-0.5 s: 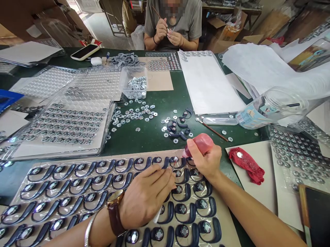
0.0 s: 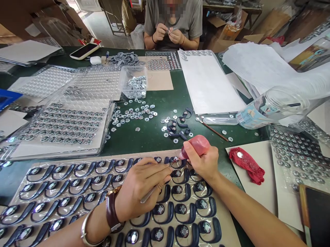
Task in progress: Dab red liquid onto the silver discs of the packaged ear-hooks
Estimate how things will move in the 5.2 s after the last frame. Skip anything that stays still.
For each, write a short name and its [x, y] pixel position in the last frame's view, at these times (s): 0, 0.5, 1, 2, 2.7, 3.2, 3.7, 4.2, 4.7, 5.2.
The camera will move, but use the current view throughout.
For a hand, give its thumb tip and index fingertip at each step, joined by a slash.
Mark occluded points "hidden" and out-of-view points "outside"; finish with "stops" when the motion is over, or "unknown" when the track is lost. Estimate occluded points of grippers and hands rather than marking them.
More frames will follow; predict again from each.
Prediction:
red squeeze bottle: [196, 146] [225, 160] [236, 240] outside outside outside outside outside outside [259, 239]
metal tweezers: [154, 187] [131, 230] outside hidden outside outside outside outside outside outside
left hand: [166, 178]/[176, 174] [151, 212]/[164, 206] outside outside outside outside outside outside outside outside
right hand: [185, 146]/[185, 153] [224, 154]/[214, 162] [248, 220]/[235, 229] outside outside outside outside unknown

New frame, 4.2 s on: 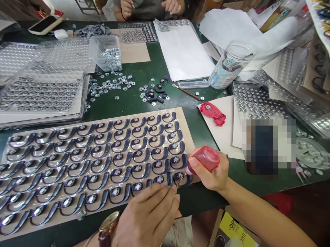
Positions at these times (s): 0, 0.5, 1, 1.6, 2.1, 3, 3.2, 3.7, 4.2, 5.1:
red squeeze bottle: [203, 160] [204, 162] [201, 144] [194, 143] [196, 141] [197, 141] [195, 143] [195, 124] [192, 128] [193, 125]
metal tweezers: [176, 191] [150, 215] [153, 213] [171, 171] [171, 169] [171, 170] [150, 198] [143, 185] [169, 150] [169, 150]
left hand: [174, 219]/[181, 201] [168, 197]/[180, 194] [165, 189]/[174, 180] [171, 192]/[176, 181] [171, 191]/[176, 180] [169, 188]/[176, 179] [165, 177]/[175, 175] [159, 169]/[171, 165] [165, 174]/[174, 161] [168, 174]/[175, 163]

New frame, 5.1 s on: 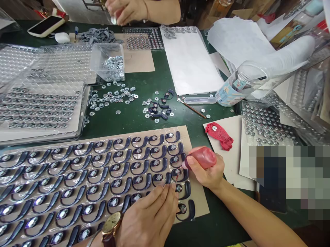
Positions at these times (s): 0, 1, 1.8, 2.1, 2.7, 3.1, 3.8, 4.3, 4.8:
red squeeze bottle: [202, 158] [200, 160] [201, 146] [196, 148] [196, 147] [197, 145] [198, 144] [199, 145] [197, 147]
metal tweezers: [175, 183] [153, 219] [152, 209] [172, 169] [173, 170] [173, 168] [172, 169] [170, 170] [149, 187]
left hand: [174, 220]/[180, 200] [166, 199]/[178, 193] [164, 187]/[174, 176] [167, 199]/[177, 181] [168, 199]/[177, 181] [167, 199]/[177, 181] [168, 196]/[177, 180] [166, 192]/[176, 179] [164, 175]/[177, 171]
right hand: [188, 159]/[190, 157] [188, 160]/[189, 162] [188, 146]/[190, 145] [183, 148]/[185, 149] [182, 147]/[185, 146] [183, 145]/[185, 144] [185, 142]/[188, 148] [187, 143]/[189, 149] [185, 145]/[186, 148]

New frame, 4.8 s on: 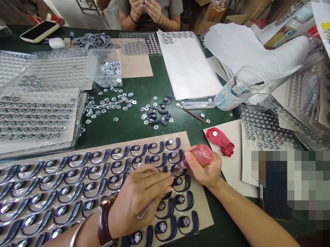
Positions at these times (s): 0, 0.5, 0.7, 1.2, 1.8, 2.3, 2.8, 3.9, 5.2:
red squeeze bottle: [199, 156] [201, 148] [201, 145] [195, 144] [194, 143] [196, 143] [199, 143] [199, 129] [190, 128]
metal tweezers: [151, 203] [147, 190] [146, 212] [170, 168] [171, 168] [170, 169] [169, 169] [146, 189] [168, 154]
left hand: [166, 189]/[179, 184] [164, 183]/[175, 180] [164, 186]/[173, 179] [167, 195]/[175, 178] [168, 197]/[176, 178] [167, 194]/[176, 177] [167, 189]/[175, 176] [159, 170]/[169, 164] [164, 173]/[172, 160]
right hand: [187, 154]/[188, 157] [188, 151]/[188, 155] [186, 146]/[188, 145] [181, 145]/[184, 144] [181, 142]/[184, 144] [183, 142]/[184, 142] [186, 140]/[188, 146] [185, 129]/[187, 132] [178, 128]/[180, 132]

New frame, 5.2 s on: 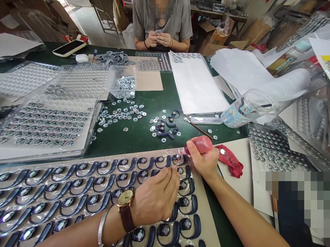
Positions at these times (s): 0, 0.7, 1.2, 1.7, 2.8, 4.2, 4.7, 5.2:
red squeeze bottle: [200, 145] [202, 144] [203, 145] [200, 147] [201, 152] stops
metal tweezers: [177, 169] [176, 168] [175, 168] [157, 180] outside outside outside outside
cardboard sheet of packaged ear-hooks: [100, 206] [100, 206] [100, 206] [100, 206] [100, 206] [103, 235] [110, 225] [126, 217]
left hand: [174, 191]/[181, 177] [173, 187]/[180, 177] [173, 185]/[180, 176] [170, 172]/[180, 167] outside outside outside outside
right hand: [188, 144]/[190, 147] [191, 142]/[193, 149] [192, 142]/[194, 152] [192, 144]/[192, 149] [196, 186]/[201, 179] unknown

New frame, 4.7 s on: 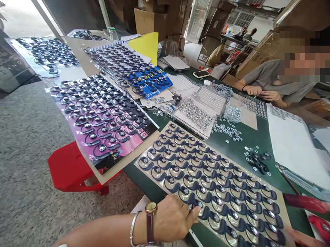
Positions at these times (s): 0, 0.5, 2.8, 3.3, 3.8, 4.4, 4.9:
metal tweezers: [195, 237] [188, 241] hidden hidden [177, 213] [147, 196] [52, 182]
left hand: [195, 221]/[199, 207] [188, 219]/[192, 211] unknown

